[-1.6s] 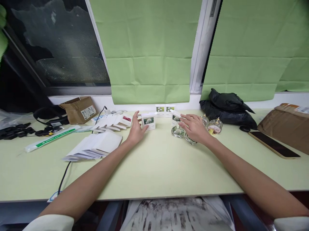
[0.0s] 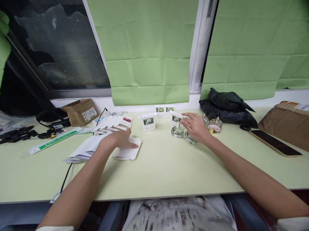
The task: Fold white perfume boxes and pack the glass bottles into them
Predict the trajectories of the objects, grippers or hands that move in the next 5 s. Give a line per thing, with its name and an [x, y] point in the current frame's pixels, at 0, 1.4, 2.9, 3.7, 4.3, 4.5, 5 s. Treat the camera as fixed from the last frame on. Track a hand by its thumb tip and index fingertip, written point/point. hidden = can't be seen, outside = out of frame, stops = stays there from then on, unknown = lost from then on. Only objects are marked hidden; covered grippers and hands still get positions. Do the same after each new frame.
plain white cardboard insert: [128, 150] [163, 132] [164, 130] [165, 131] [165, 130] [165, 131] [168, 136]
left hand: [136, 147]/[131, 135] [157, 130]/[157, 119] [170, 138]/[169, 134] [169, 138]/[170, 136] [172, 142]/[170, 136] [172, 144]/[170, 135] [173, 152]/[172, 146]
right hand: [183, 122]/[180, 123] [173, 140]/[175, 135] [174, 133]/[172, 133] [173, 134]/[176, 133] [170, 136]/[170, 137] [171, 136]/[175, 143] [175, 133]/[178, 145]

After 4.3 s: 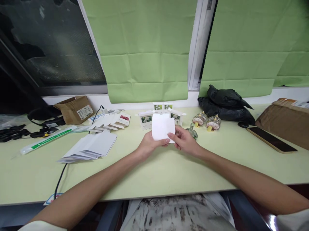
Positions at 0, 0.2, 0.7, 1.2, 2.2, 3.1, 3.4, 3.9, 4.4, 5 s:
plain white cardboard insert: [163, 128] [164, 129] [167, 134] [165, 130] [165, 127] [163, 130] [162, 132] [165, 135] [165, 135] [187, 107]
left hand: [171, 140]/[168, 134] [171, 142]/[169, 133] [171, 150]/[171, 144] [169, 143]/[168, 138] [165, 134]/[167, 133] [164, 138]/[161, 128] [164, 138]/[162, 131] [158, 135]/[162, 130] [160, 136]/[162, 131] [162, 123]/[163, 110]
right hand: [168, 134]/[168, 135] [170, 134]/[173, 141] [173, 131]/[176, 143] [171, 132]/[178, 142] [171, 132]/[169, 131] [173, 133]/[172, 125] [174, 136]/[176, 130] [173, 139]/[170, 132] [173, 138]/[171, 134] [194, 112]/[196, 107]

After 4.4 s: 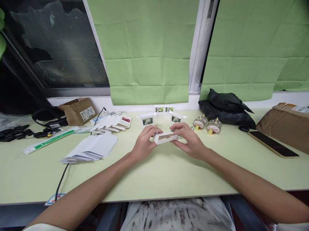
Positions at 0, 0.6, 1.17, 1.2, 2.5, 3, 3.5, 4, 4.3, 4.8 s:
white perfume box with green picture: [176, 119] [176, 119] [176, 118] [176, 118] [166, 143] [166, 143] [167, 143] [164, 143] [165, 145] [166, 146]
plain white cardboard insert: [166, 137] [188, 110] [190, 108] [190, 108] [173, 129] [172, 132] [173, 133] [173, 135] [173, 136] [170, 140]
left hand: [161, 139]/[163, 133] [163, 126]/[165, 113] [171, 117]/[174, 115] [170, 116]/[173, 114] [160, 143]/[153, 136] [160, 144]/[157, 141] [159, 143]/[159, 142] [158, 143]/[155, 141] [160, 145]/[155, 142] [161, 146]/[156, 144]
right hand: [174, 140]/[172, 137] [195, 115]/[197, 110] [196, 114]/[199, 111] [197, 113]/[199, 111] [183, 130]/[183, 125] [181, 133]/[177, 126] [180, 134]/[178, 127] [178, 139]/[177, 134] [179, 139]/[177, 134] [177, 143]/[173, 140]

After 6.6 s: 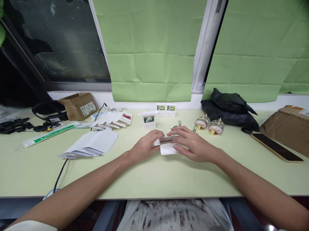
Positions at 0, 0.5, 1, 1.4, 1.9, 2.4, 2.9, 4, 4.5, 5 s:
white perfume box with green picture: [168, 146] [165, 139] [167, 143] [172, 145] [171, 145] [171, 145] [171, 142] [168, 139] stops
round clear glass perfume bottle: [195, 130] [195, 130] [194, 139] hidden hidden [171, 138] [171, 136] hidden hidden hidden
left hand: [161, 146]/[165, 139] [158, 136]/[159, 129] [161, 142]/[166, 136] [162, 147]/[167, 145] [157, 144]/[167, 144] [167, 146]/[170, 136] [166, 145]/[170, 138] [169, 140]/[167, 135] [165, 139]/[161, 130] [163, 140]/[160, 127]
right hand: [176, 147]/[171, 145] [188, 125]/[193, 122] [193, 135]/[194, 130] [192, 122]/[192, 118] [183, 136]/[182, 129] [176, 141]/[170, 132] [178, 137]/[172, 131] [173, 138]/[169, 127] [177, 137]/[174, 130] [174, 138]/[172, 131]

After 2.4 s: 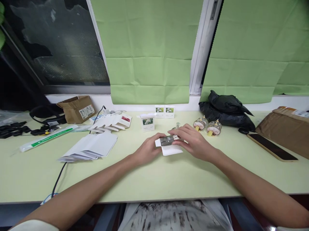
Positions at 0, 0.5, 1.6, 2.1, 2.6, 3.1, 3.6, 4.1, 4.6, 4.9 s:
white perfume box with green picture: [170, 147] [169, 144] [167, 141] stops
left hand: [166, 148]/[168, 138] [165, 147]/[169, 140] [168, 142]/[166, 137] [164, 141]/[160, 132] [162, 142]/[159, 130] [161, 139]/[156, 129] [161, 140]/[158, 133] [162, 140]/[163, 134] stops
right hand: [175, 143]/[168, 134] [176, 138]/[171, 133] [172, 140]/[168, 129] [175, 138]/[172, 132] [173, 140]/[171, 133] [171, 140]/[170, 136] [171, 141]/[169, 135] [171, 141]/[170, 134] [181, 131]/[181, 125] [175, 138]/[178, 128]

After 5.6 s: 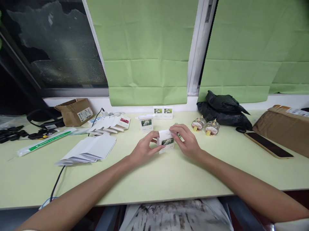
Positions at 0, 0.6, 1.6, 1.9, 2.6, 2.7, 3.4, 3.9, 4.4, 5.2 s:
white perfume box with green picture: [166, 141] [166, 142] [163, 146] [163, 147] [162, 147] [162, 148] [163, 148] [163, 145] [163, 140] [163, 141]
left hand: [163, 147]/[162, 138] [169, 152]/[169, 136] [164, 150]/[168, 139] [163, 149]/[170, 139] [161, 151]/[170, 139] [162, 151]/[169, 139] [167, 155]/[167, 139] [164, 146]/[169, 136] [155, 135]/[161, 133] [159, 137]/[160, 133]
right hand: [175, 134]/[170, 131] [175, 135]/[170, 134] [172, 140]/[168, 141] [171, 140]/[168, 141] [170, 141]/[168, 142] [170, 142]/[167, 143] [170, 139]/[169, 138] [170, 136]/[172, 137] [170, 133]/[172, 133] [170, 138]/[167, 134]

